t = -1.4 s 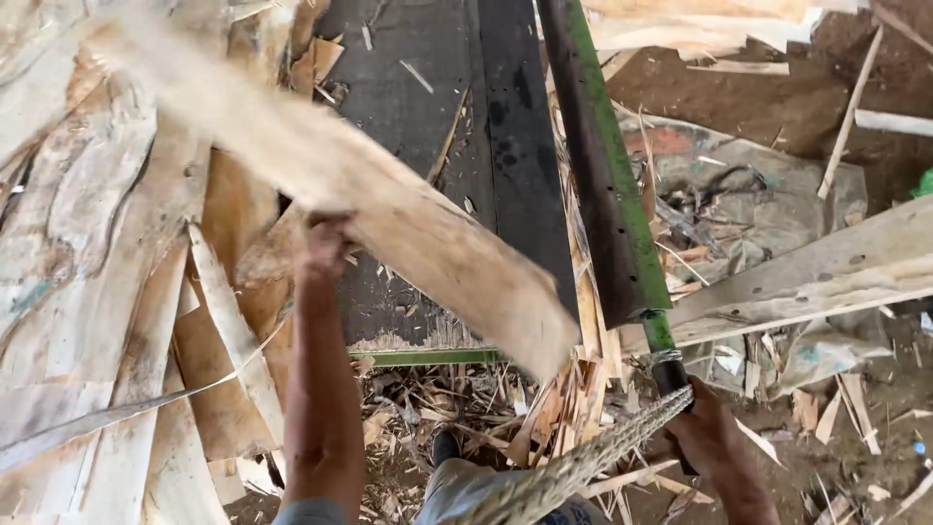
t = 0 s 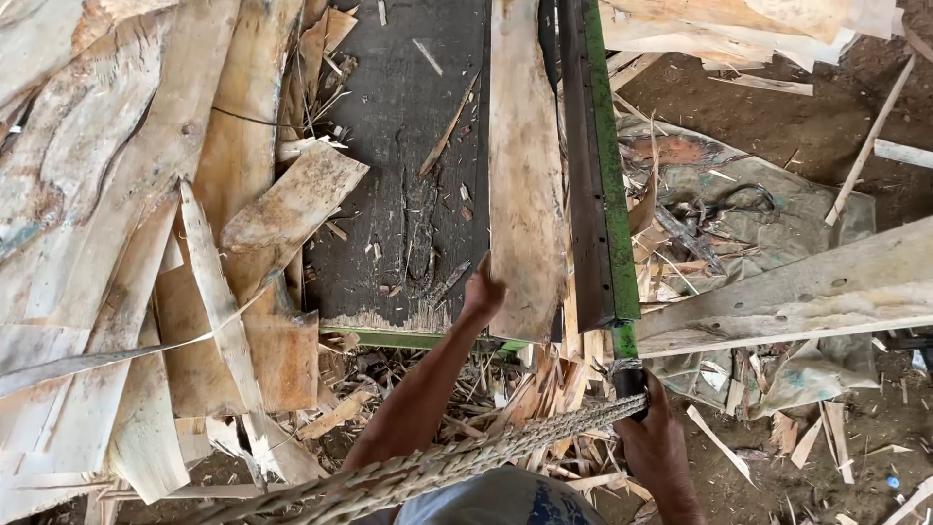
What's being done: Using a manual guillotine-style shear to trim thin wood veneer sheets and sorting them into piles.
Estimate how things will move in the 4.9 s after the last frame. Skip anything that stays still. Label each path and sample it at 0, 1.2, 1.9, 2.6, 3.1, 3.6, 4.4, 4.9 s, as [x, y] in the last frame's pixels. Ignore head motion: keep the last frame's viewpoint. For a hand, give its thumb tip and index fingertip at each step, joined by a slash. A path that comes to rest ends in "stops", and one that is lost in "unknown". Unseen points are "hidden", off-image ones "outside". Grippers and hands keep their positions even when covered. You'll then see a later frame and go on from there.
rectangular veneer sheet: [525, 153] [523, 164] [521, 160] [514, 162] [498, 201] [435, 241] outside outside
green shear blade lever: [601, 168] [574, 178] [568, 172] [571, 173] [582, 182] [541, 197] stops
left hand: [495, 288]/[484, 249] [492, 266]/[485, 227] [492, 264]/[487, 225] [492, 263]/[482, 230] [477, 331]/[472, 314] [461, 373]/[450, 340] outside outside
right hand: [619, 413]/[642, 368] [597, 386]/[620, 353] [597, 389]/[616, 362] [574, 397]/[590, 382] [589, 414]/[606, 398] unknown

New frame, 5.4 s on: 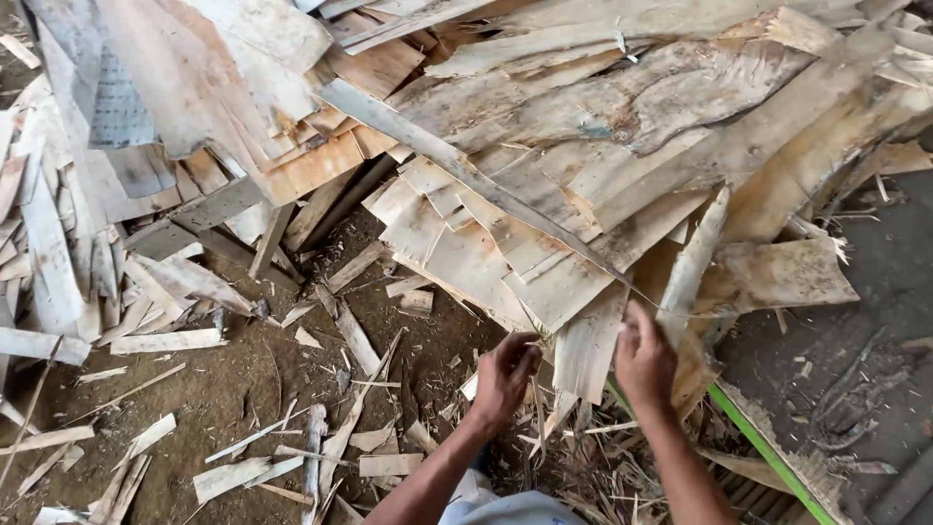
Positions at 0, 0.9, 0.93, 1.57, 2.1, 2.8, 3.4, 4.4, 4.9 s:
long narrow veneer strip: [466, 175] [552, 255] [555, 258] [579, 366] [592, 373] [637, 424] outside hidden hidden
short wide veneer piece: [780, 274] [780, 274] [780, 274] [638, 417] [696, 499] [689, 508] outside hidden hidden
pointed veneer strip: [691, 277] [691, 277] [691, 277] [691, 277] [691, 277] [691, 277] [691, 277] [787, 509] hidden
left hand: [534, 350]/[539, 339] [608, 390]/[580, 361] [609, 405]/[587, 382] [629, 491]/[632, 487] outside outside/[663, 493] outside outside [662, 420]/[640, 385]
right hand: [624, 325]/[630, 306] [631, 491]/[628, 473] [634, 500]/[632, 483] outside outside outside outside outside outside

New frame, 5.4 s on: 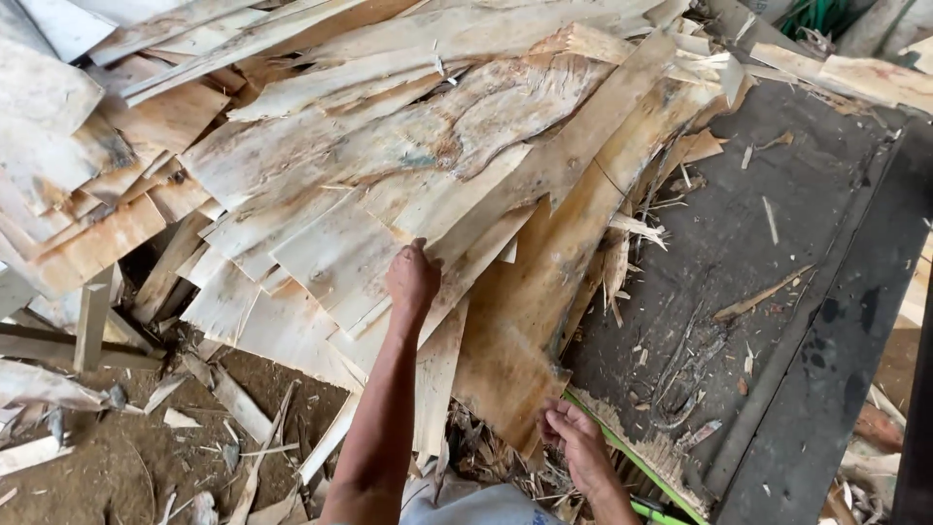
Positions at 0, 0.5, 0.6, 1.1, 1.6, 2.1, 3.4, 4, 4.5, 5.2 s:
long tan veneer strip: [551, 153] [553, 145] [591, 139] [576, 170] [542, 134] [542, 134] [542, 134] hidden hidden hidden
wide ragged veneer sheet: [452, 47] [452, 47] [452, 47] [452, 47] [452, 47] [452, 47] [425, 12] [511, 236] [482, 190] [405, 72]
bunch of long pale veneer sheets: [241, 36] [241, 36] [241, 36] [241, 36] [241, 36] [241, 36] [241, 36] [241, 36] [241, 36] outside
left hand: [441, 258]/[421, 236] [463, 271]/[461, 267] [487, 294]/[489, 292] [495, 336]/[487, 307] [364, 287]/[332, 267] [363, 221]/[336, 187] [368, 227]/[347, 204] [387, 238]/[376, 218] [408, 261]/[411, 244] [216, 166]/[229, 174]
right hand: [551, 411]/[544, 402] [498, 301]/[494, 293] [520, 286]/[508, 282] [534, 294]/[521, 287] [475, 304]/[467, 289] [394, 184]/[394, 174] [422, 77]/[425, 86] [513, 384]/[531, 382] unknown

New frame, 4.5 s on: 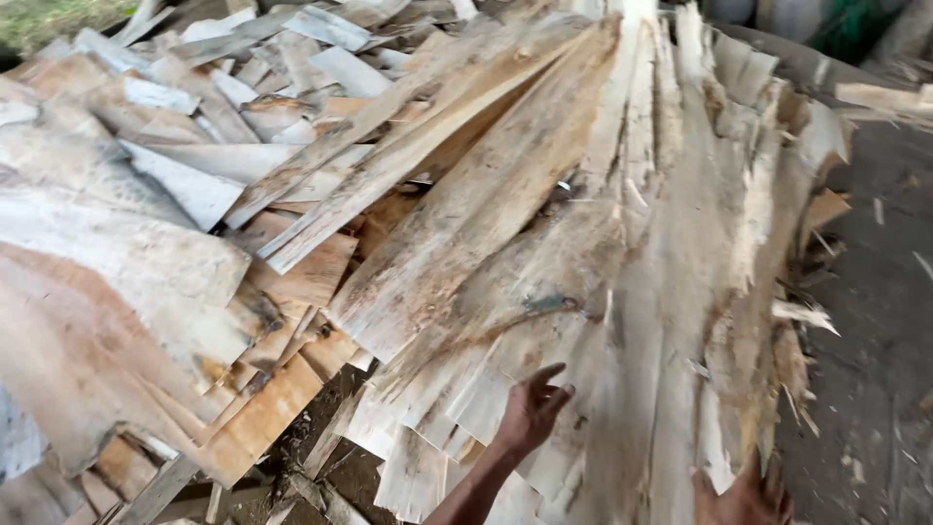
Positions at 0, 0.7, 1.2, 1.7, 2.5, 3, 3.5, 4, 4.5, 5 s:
wide ragged veneer sheet: [718, 371] outside stops
bunch of long pale veneer sheets: [423, 139] [434, 183] [536, 227] [588, 252] [625, 296] [723, 346] [672, 356] [753, 417] [729, 397] [627, 305]
broad brown-stained veneer sheet: [474, 204] [474, 204] [474, 204] [474, 204] [425, 258] [484, 262] [492, 298] [424, 314] stops
left hand: [567, 385]/[558, 361] [342, 310]/[352, 313] unknown

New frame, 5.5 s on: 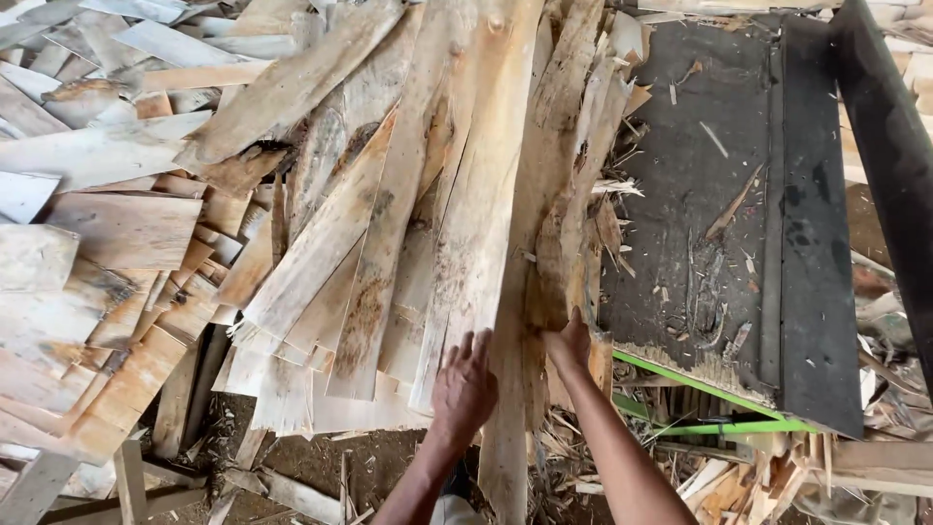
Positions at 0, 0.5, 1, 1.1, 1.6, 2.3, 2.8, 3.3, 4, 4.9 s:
wide ragged veneer sheet: [536, 219] [536, 219] [513, 247] [506, 241] [687, 288] [904, 350] outside outside [707, 398] outside
bunch of long pale veneer sheets: [469, 204] [435, 193] [458, 165] [454, 161] [446, 167] [524, 191] stops
left hand: [477, 370]/[486, 329] [475, 393]/[444, 376] [440, 372]/[418, 340] [437, 368]/[414, 339] [425, 365]/[398, 338] [646, 403]/[642, 396] [703, 308]/[694, 310] [649, 357]/[637, 337] [483, 430]/[504, 408] [672, 345]/[664, 333]
right hand: [545, 335]/[575, 310] [537, 329]/[546, 310] [448, 325]/[493, 287] [460, 321]/[494, 285] [636, 312]/[645, 285] [690, 406]/[702, 393] [650, 449]/[660, 427] [746, 441]/[734, 425] [762, 342]/[800, 304] [833, 317]/[793, 299]

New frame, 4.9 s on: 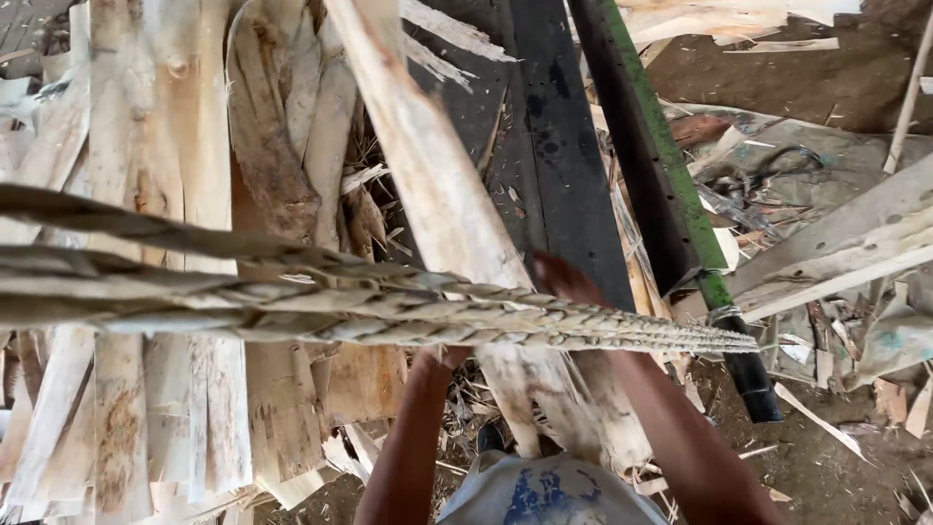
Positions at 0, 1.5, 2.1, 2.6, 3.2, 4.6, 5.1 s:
wide ragged veneer sheet: [459, 233] [565, 234] [580, 221] [575, 213] [517, 217] [510, 136] [510, 136]
jagged veneer offcut: hidden [713, 394] [744, 373] [765, 367] [801, 333] [573, 242] [382, 208]
left hand: [458, 318]/[464, 301] [576, 299]/[574, 301] [570, 295]/[567, 299] [567, 295]/[561, 292] [529, 292]/[489, 280] [561, 267]/[556, 244] [428, 265]/[409, 255]
right hand: [535, 257]/[526, 239] [779, 431]/[780, 426] [792, 396]/[798, 393] [838, 398]/[839, 396] [875, 403]/[881, 393] [710, 289]/[687, 242] [815, 275]/[814, 256]

